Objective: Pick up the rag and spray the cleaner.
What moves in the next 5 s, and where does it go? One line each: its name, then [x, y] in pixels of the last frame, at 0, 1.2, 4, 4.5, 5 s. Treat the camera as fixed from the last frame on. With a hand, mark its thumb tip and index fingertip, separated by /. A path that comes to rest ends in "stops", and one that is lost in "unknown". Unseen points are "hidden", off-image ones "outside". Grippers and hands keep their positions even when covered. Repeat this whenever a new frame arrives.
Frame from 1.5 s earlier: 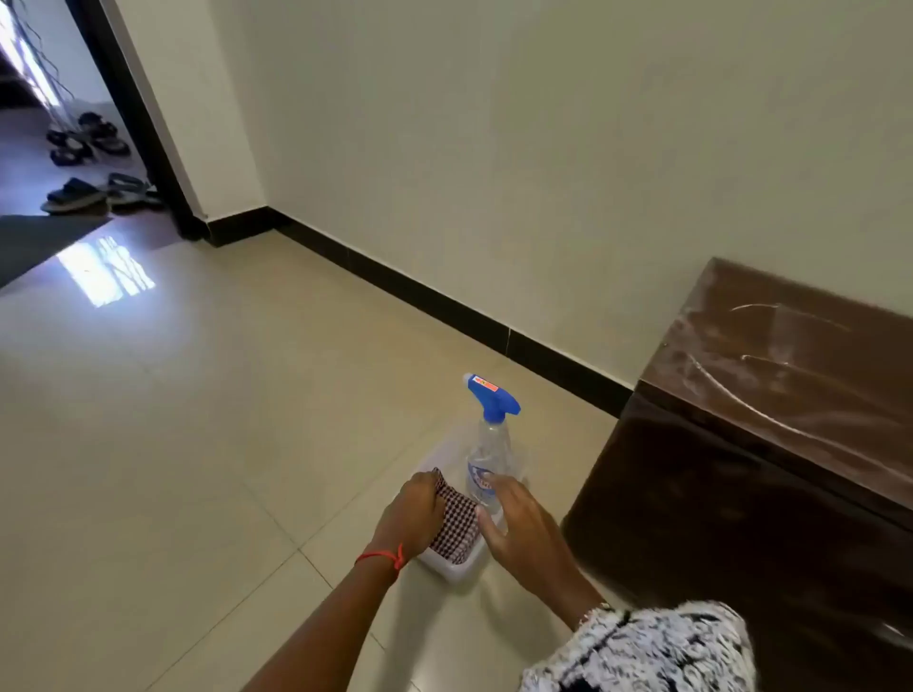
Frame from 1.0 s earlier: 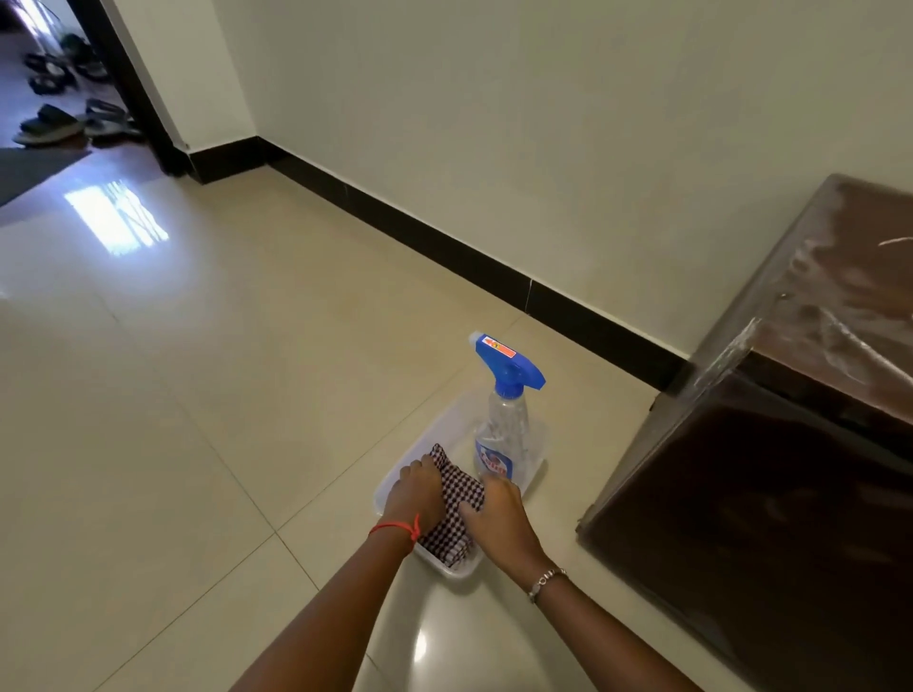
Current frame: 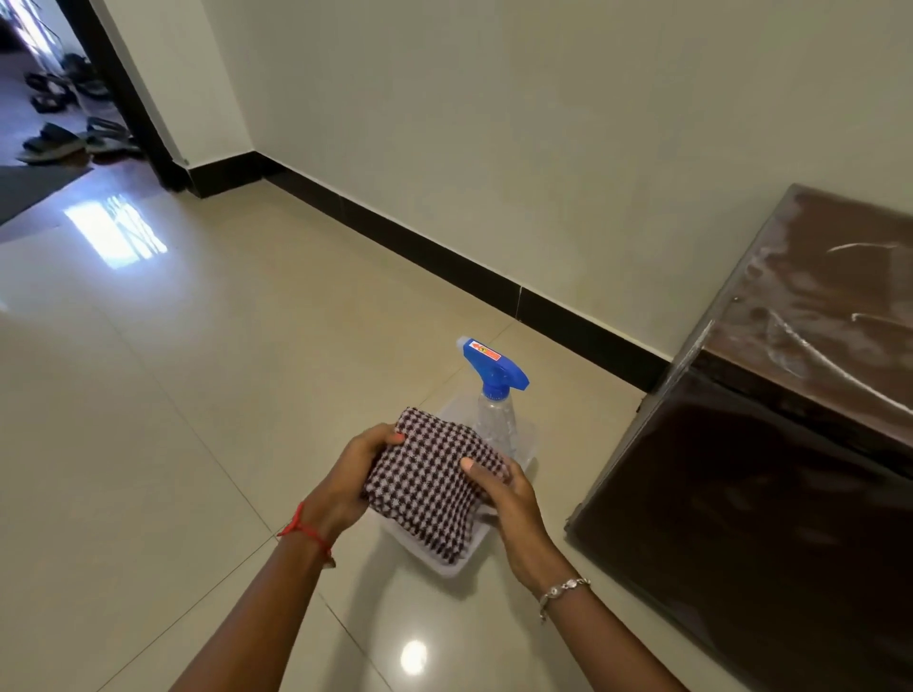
checkered rag: [432, 479] [401, 440] [445, 444] [427, 452] [397, 456]
clear spray bottle with blue trigger: [495, 407] [504, 415] [607, 594] [578, 449] [517, 425]
left hand: [407, 437]/[423, 444] [377, 433]/[395, 425] [418, 436]/[437, 422] [401, 442]/[418, 433] [376, 446]/[389, 434]
right hand: [462, 467]/[478, 447] [490, 362]/[499, 352] [541, 501]/[547, 516] [570, 358]/[551, 367] [504, 372]/[511, 366]

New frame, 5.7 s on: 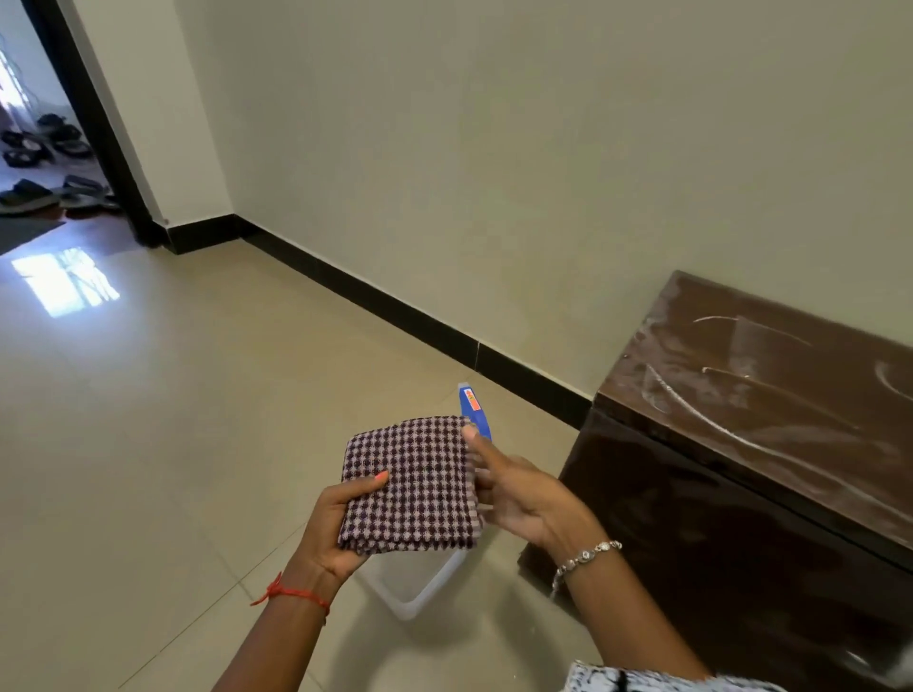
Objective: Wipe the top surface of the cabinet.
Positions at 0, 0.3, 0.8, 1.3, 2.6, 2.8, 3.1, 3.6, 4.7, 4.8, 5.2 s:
checkered rag: [412, 485] [500, 446] [845, 282] [688, 390] [718, 326] [696, 320] [730, 327] [724, 323] [738, 306] [765, 315] [800, 329]
left hand: [401, 501]/[419, 472] [489, 421]/[502, 418] [586, 341]/[587, 350] [597, 352]/[617, 369] [740, 462]/[660, 316] [721, 468]/[662, 326] [738, 469]/[667, 323] stops
right hand: [454, 441]/[450, 459] [509, 449]/[520, 420] [820, 291]/[839, 250] [621, 373]/[632, 375] [683, 325]/[666, 300] [663, 327]/[643, 303] [707, 325]/[685, 305] [707, 333]/[688, 320] [697, 292]/[690, 277] [724, 300]/[721, 285] [763, 316]/[760, 305]

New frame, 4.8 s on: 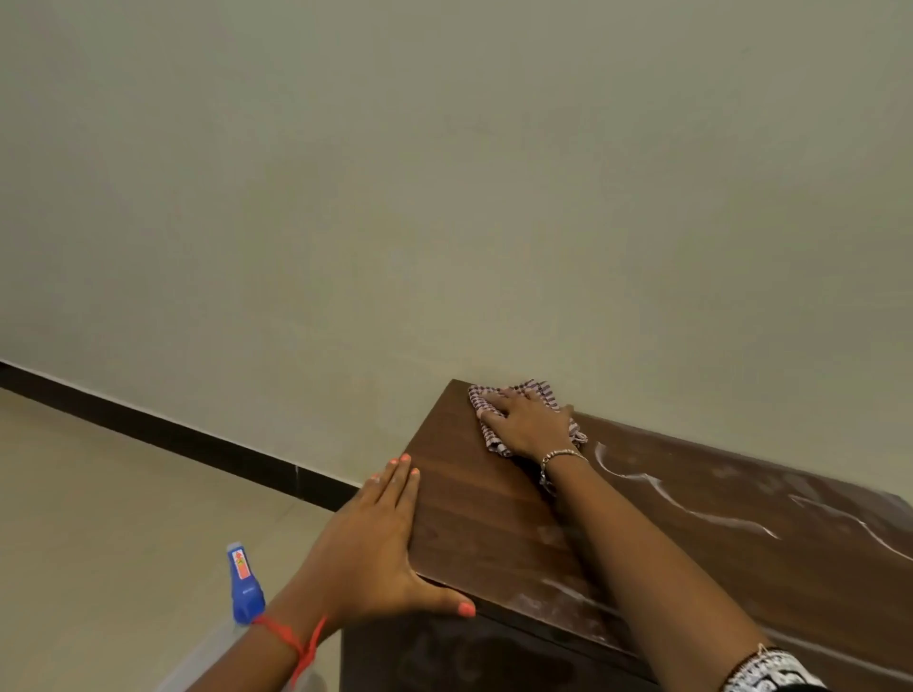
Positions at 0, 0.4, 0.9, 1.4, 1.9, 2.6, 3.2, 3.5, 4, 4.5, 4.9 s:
checkered rag: [518, 415] [544, 423] [566, 455] [558, 534] [576, 620] [749, 634] [785, 605] [751, 612] [677, 510] [647, 453] [636, 443]
left hand: [477, 599]/[419, 447] [478, 599]/[417, 446] [480, 609]/[421, 448] [479, 607]/[419, 455] [476, 609]/[419, 458] [634, 654]/[588, 497] [635, 657]/[591, 512] [628, 649]/[590, 511] stops
right hand: [482, 408]/[484, 391] [513, 418]/[516, 404] [540, 454]/[535, 429] [546, 552]/[522, 510] [567, 669]/[523, 600] [729, 642]/[687, 585] [744, 597]/[723, 544] [733, 624]/[700, 568] [650, 515]/[630, 482] [610, 445]/[606, 427] [592, 421]/[594, 426]

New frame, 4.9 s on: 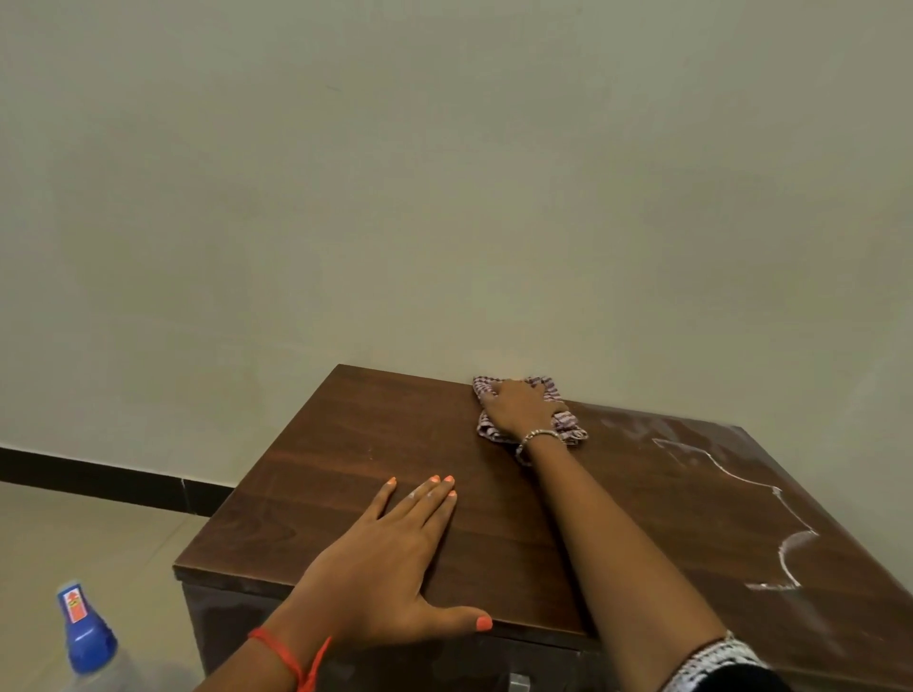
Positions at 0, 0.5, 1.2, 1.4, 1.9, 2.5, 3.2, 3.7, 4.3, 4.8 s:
checkered rag: [524, 408] [615, 422] [652, 442] [690, 448] [706, 482] [738, 579] [900, 628] [836, 547] [762, 473] [709, 439]
left hand: [488, 613]/[462, 476] [491, 615]/[464, 474] [490, 619]/[464, 474] [491, 622]/[467, 475] [493, 629]/[469, 476] [490, 629]/[465, 477] [713, 670]/[655, 512] [711, 663]/[654, 505] [702, 655]/[648, 503] [702, 664]/[641, 502]
right hand: [480, 392]/[486, 397] [580, 402]/[587, 414] [632, 439]/[624, 426] [664, 436]/[660, 429] [672, 476]/[662, 448] [705, 593]/[673, 534] [860, 604]/[825, 556] [800, 528]/[785, 495] [737, 463]/[731, 448] [679, 420]/[671, 414]

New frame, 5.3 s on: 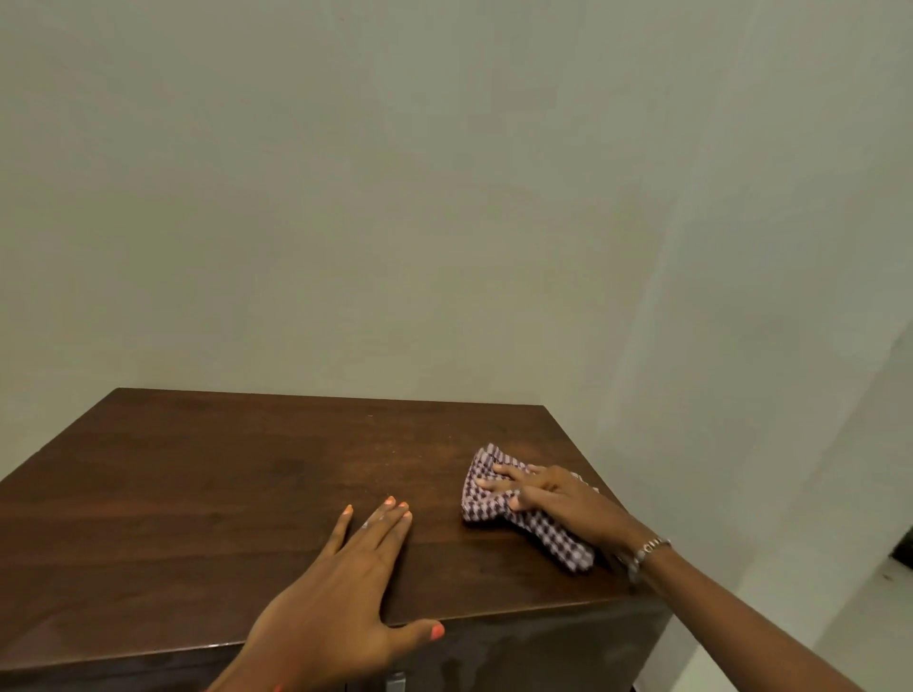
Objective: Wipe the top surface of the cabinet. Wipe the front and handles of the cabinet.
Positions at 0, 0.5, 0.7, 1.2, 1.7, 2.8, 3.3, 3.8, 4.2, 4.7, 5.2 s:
checkered rag: [516, 502] [597, 609] [615, 610] [441, 615] outside outside outside outside outside outside outside
left hand: [454, 623]/[425, 486] [451, 617]/[419, 488] [451, 635]/[434, 496] outside/[45, 516] outside outside/[23, 518] outside/[30, 536] outside/[35, 534] outside/[37, 534] outside/[38, 538] outside/[42, 538]
right hand: [505, 493]/[481, 491] [589, 621]/[547, 587] [600, 672]/[570, 616] [425, 691]/[377, 636] outside outside outside outside outside outside outside

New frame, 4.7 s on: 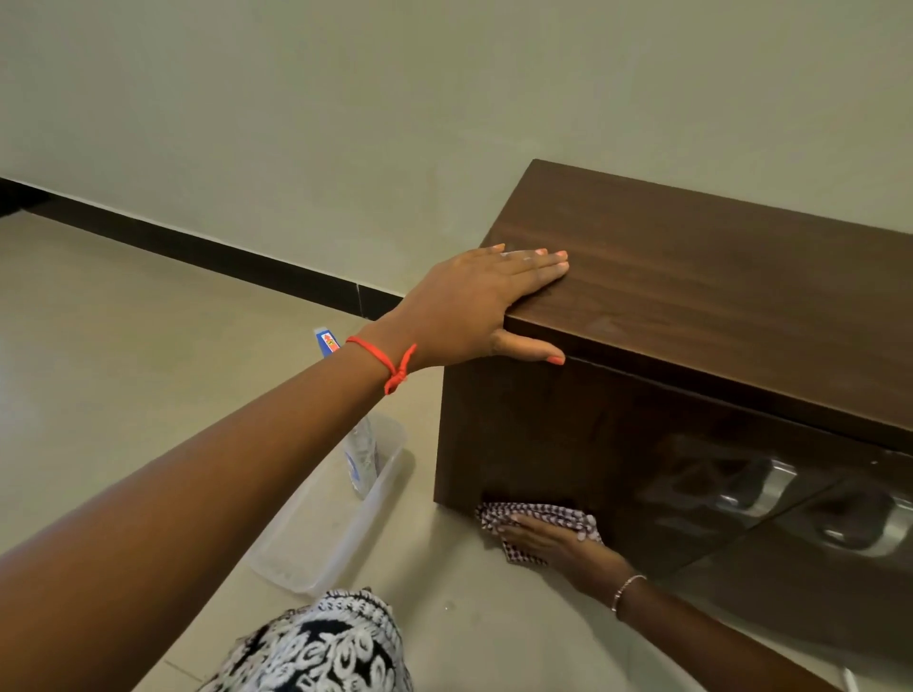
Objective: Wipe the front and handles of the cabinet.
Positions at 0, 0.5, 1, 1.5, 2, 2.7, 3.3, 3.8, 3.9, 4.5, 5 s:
checkered rag: [536, 528] [579, 547] [603, 549] [581, 506] [582, 462] [611, 418] [699, 451] [685, 456] [670, 477] [681, 520] [681, 549]
left hand: [566, 353]/[576, 251] [567, 353]/[575, 252] [562, 351]/[574, 254] [564, 350]/[576, 253] [569, 355]/[575, 253] [580, 340]/[578, 253] [583, 351]/[576, 252] [587, 358]/[584, 250] [588, 362]/[589, 252] [751, 437]/[802, 307] [756, 418]/[794, 303]
right hand: [566, 541]/[504, 537] [614, 573]/[553, 562] [627, 570]/[566, 549] [593, 536]/[542, 494] [571, 498]/[536, 439] [583, 452]/[570, 381] [618, 453]/[717, 403] [607, 450]/[710, 408] [611, 487]/[689, 434] [631, 545]/[665, 475] [668, 593]/[625, 523]

